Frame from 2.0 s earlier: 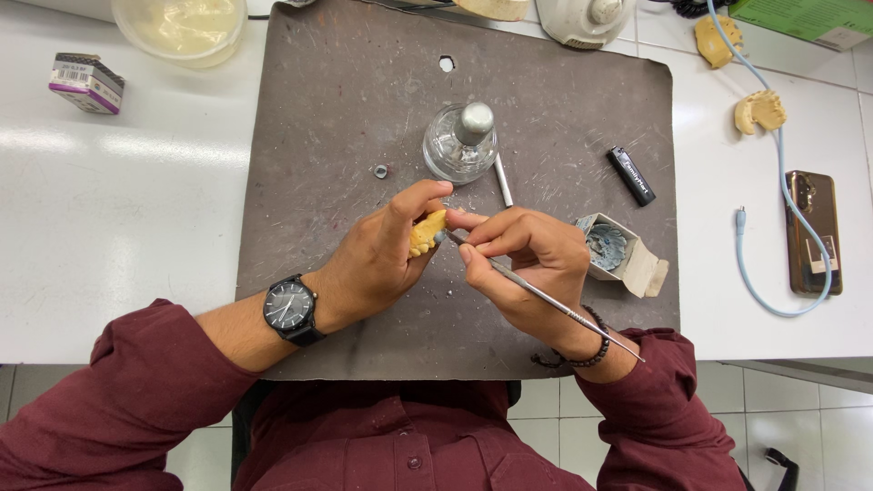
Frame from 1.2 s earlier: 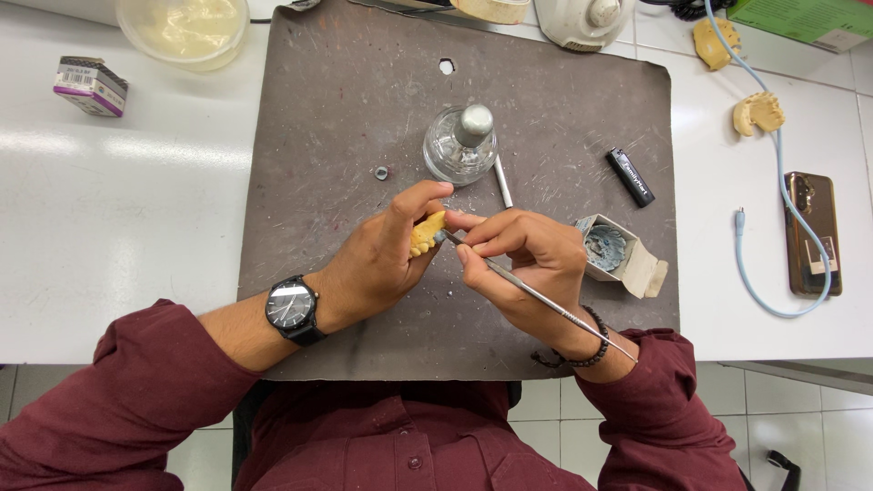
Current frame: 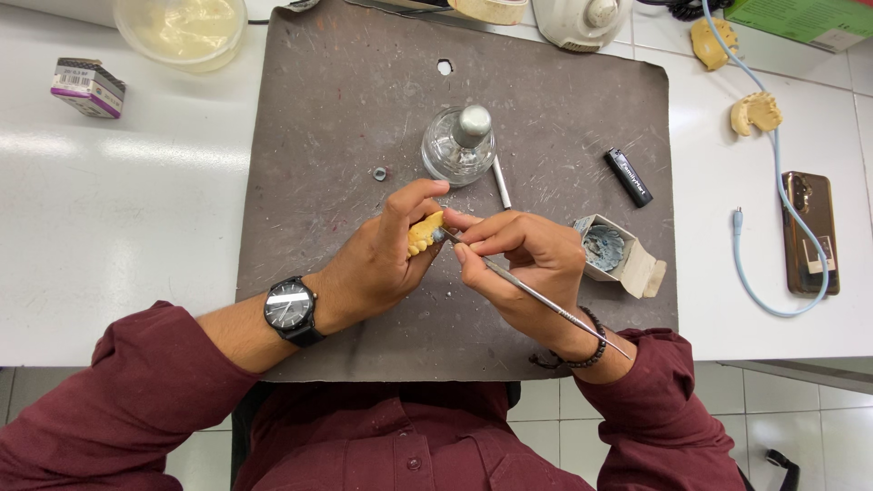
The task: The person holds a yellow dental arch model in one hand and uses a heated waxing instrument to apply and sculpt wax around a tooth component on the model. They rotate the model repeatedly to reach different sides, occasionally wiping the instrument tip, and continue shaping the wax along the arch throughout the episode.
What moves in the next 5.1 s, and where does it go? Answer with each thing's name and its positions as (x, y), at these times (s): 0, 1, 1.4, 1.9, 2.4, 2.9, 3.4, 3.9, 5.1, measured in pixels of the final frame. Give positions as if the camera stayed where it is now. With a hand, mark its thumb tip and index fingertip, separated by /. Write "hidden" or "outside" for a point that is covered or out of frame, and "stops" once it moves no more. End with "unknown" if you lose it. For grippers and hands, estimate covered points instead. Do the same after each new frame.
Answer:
thin double-ended metal wax carver: (536, 295) (551, 280) (564, 262) (545, 289) (536, 285) (539, 286) (585, 269) (565, 262) (542, 281)
left hand: (443, 239)/(436, 183) (449, 243)/(433, 171) (455, 248)/(442, 181) (447, 240)/(447, 211) (439, 240)/(444, 209) (439, 239)/(444, 211) (463, 266)/(456, 244) (456, 255)/(457, 226) (455, 266)/(442, 249)
right hand: (459, 253)/(473, 254) (485, 239)/(501, 238) (490, 223)/(498, 210) (462, 249)/(480, 251) (457, 248)/(473, 252) (456, 249)/(470, 252) (508, 218)/(522, 219) (486, 229)/(496, 215) (455, 251)/(468, 252)

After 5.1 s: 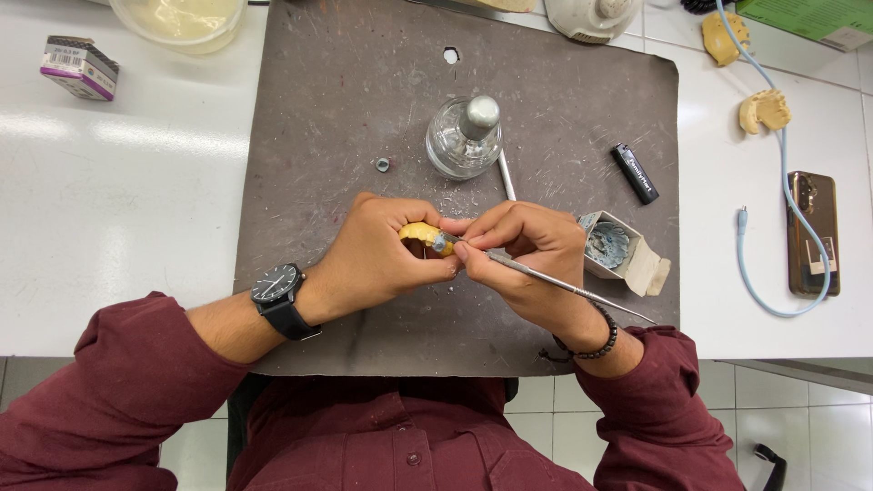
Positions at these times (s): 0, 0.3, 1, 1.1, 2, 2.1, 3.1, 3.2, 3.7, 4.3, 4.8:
yellow dental arch model with blue wax tooth: (426, 236) (425, 235) (427, 231) (426, 229) (418, 217) (417, 217) (425, 219) (423, 216) (440, 217) (408, 224) (409, 244)
thin double-ended metal wax carver: (550, 280) (550, 271) (556, 268) (560, 271) (568, 268) (561, 278) (548, 269) (548, 266) (554, 246) (565, 256) (568, 258)
left hand: (460, 262)/(448, 244) (461, 261)/(448, 242) (466, 261)/(459, 240) (465, 264)/(457, 234) (456, 237)/(451, 203) (457, 234)/(451, 199) (452, 263)/(459, 191) (443, 261)/(448, 169) (433, 240)/(456, 165) (435, 233)/(442, 202) (437, 240)/(447, 232)
right hand: (461, 247)/(475, 248) (463, 246)/(476, 247) (474, 243)/(488, 239) (478, 237)/(495, 229) (492, 222)/(508, 217) (484, 234)/(499, 226) (471, 233)/(485, 225) (472, 228)/(482, 219) (479, 206)/(489, 200) (497, 206)/(512, 201) (498, 211)/(512, 203)

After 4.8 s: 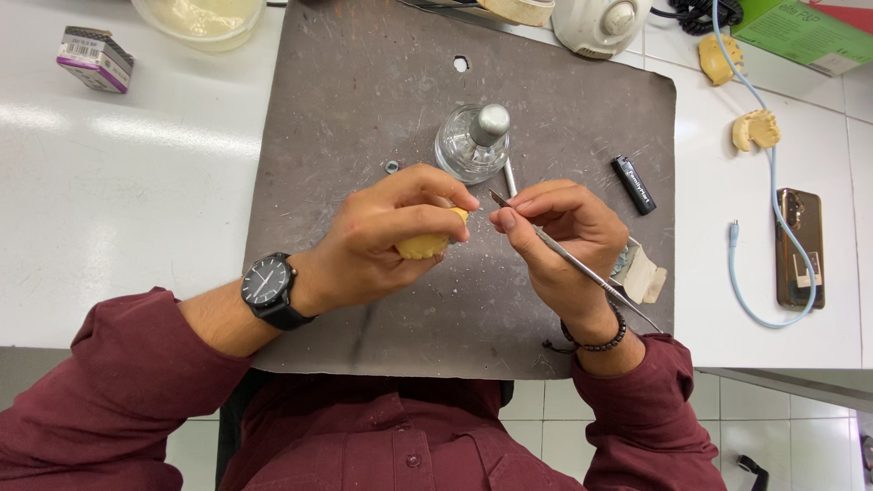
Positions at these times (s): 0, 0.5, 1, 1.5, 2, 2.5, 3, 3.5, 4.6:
yellow dental arch model with blue wax tooth: (424, 243) (450, 242) (435, 221) (444, 199) (458, 185) (464, 220) (452, 217) (445, 224) (449, 239)
thin double-ended metal wax carver: (576, 262) (577, 260) (545, 264) (543, 238) (566, 239) (588, 239) (592, 163) (542, 186) (522, 207)
craft knife with thick silver handle: (510, 179) (510, 179) (510, 179) (510, 179) (510, 179) (510, 179) (510, 179) (510, 179) (538, 165)
left hand: (450, 241)/(462, 233) (457, 242)/(484, 221) (449, 229)/(476, 186) (427, 214)/(449, 150) (439, 185)/(460, 146) (468, 263)/(488, 189) (462, 263)/(472, 185) (451, 267)/(481, 196) (457, 298)/(488, 208)
right hand: (509, 215)/(523, 208) (505, 217)/(523, 211) (485, 238)/(497, 229) (496, 206)/(507, 198) (515, 197)/(522, 193) (520, 201)/(534, 197) (565, 155)/(581, 150) (526, 195)/(538, 165) (536, 183)/(539, 159)

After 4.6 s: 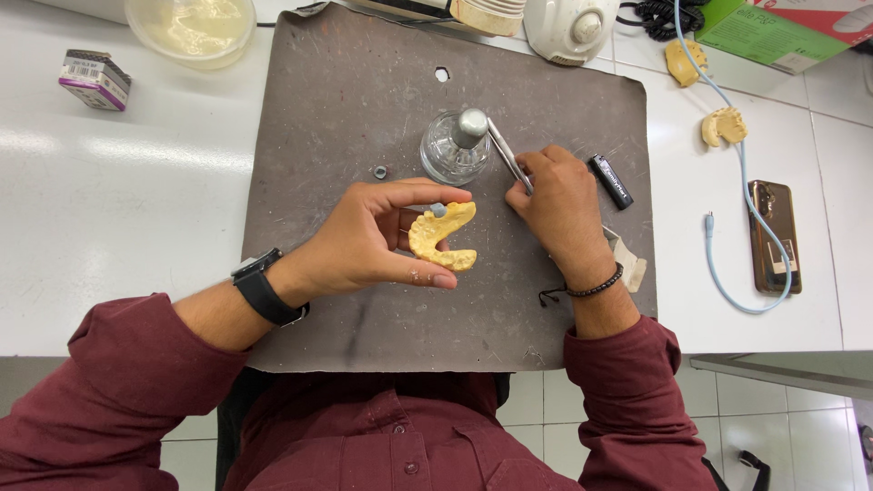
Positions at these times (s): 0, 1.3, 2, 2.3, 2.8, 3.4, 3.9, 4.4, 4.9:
yellow dental arch model with blue wax tooth: (434, 232) (424, 225) (409, 209) (412, 215) (417, 223) (417, 220) (416, 217) stops
craft knife with thick silver handle: (510, 158) (529, 146) (575, 117) (578, 138) (521, 221) (515, 234) (517, 236) (572, 144) (504, 181)
left hand: (444, 285)/(470, 202) (442, 272)/(461, 190) (448, 260)/(442, 200) (447, 263)/(443, 210) (447, 267)/(446, 229) (450, 262)/(445, 220) (450, 279)/(461, 211) (433, 263)/(438, 191) (434, 266)/(441, 190)
right hand: (517, 182)/(519, 158) (520, 175)/(530, 163) (565, 147)/(571, 145) (541, 158)/(555, 150) (474, 228)/(475, 213) (462, 231)/(474, 217) (467, 218)/(478, 207) (548, 181)/(553, 155) (520, 223)/(528, 194)

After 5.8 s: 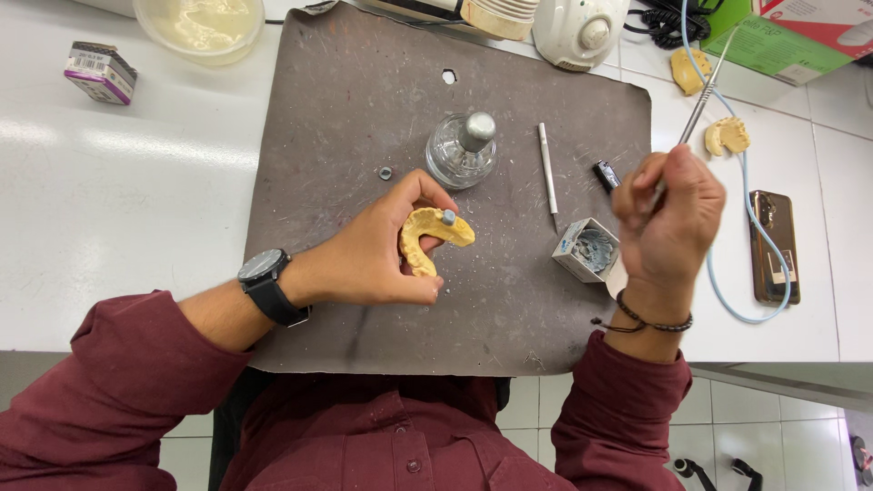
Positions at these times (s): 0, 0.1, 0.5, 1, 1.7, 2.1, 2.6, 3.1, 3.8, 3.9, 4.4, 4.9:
yellow dental arch model with blue wax tooth: (427, 228) (429, 230) (422, 208) (413, 202) stops
thin double-ended metal wax carver: (696, 116) (637, 170) (550, 251) (576, 240) (533, 239) (526, 246) (524, 237) (527, 231) (564, 210) (580, 207) (595, 202) (540, 232)
left hand: (434, 287)/(449, 218) (433, 291)/(454, 224) (451, 266)/(454, 207) (450, 240)/(445, 193) (448, 243)/(423, 204) (445, 240)/(418, 204) (443, 234)/(413, 204) (441, 235)/(416, 203) (451, 236)/(426, 194) (453, 236)/(427, 195) (452, 238)/(429, 192) (446, 228)/(424, 192)
right hand: (687, 156)/(641, 190) (630, 178)/(598, 189) (489, 234)/(495, 219) (502, 214)/(507, 197) (456, 218)/(470, 217) (450, 224)/(467, 223) (450, 220)/(463, 218) (450, 217)/(464, 219) (505, 182)/(508, 172) (522, 174)/(504, 161) (569, 151)/(502, 190) (462, 211)/(467, 202)

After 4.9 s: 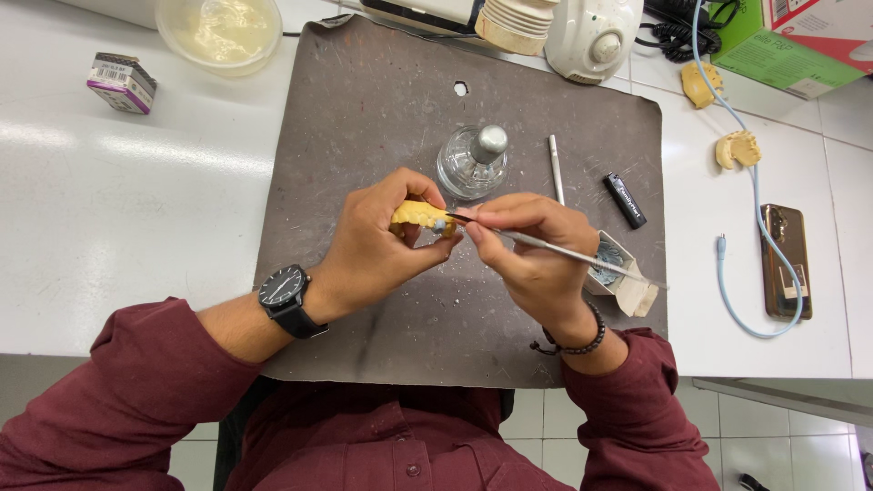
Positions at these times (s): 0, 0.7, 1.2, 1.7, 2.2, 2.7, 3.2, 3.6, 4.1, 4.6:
thin double-ended metal wax carver: (557, 250) (545, 267) (540, 271) (543, 271) (548, 248) (534, 268) (535, 261) (546, 250) (533, 268) (529, 273)
right hand: (475, 225)/(481, 216) (462, 237)/(476, 231) (461, 235)/(474, 230) (466, 237)/(479, 232) (470, 218)/(475, 207) (453, 233)/(464, 226) (453, 233)/(465, 227) (470, 221)/(477, 207) (451, 228)/(468, 224) (450, 230)/(464, 225)

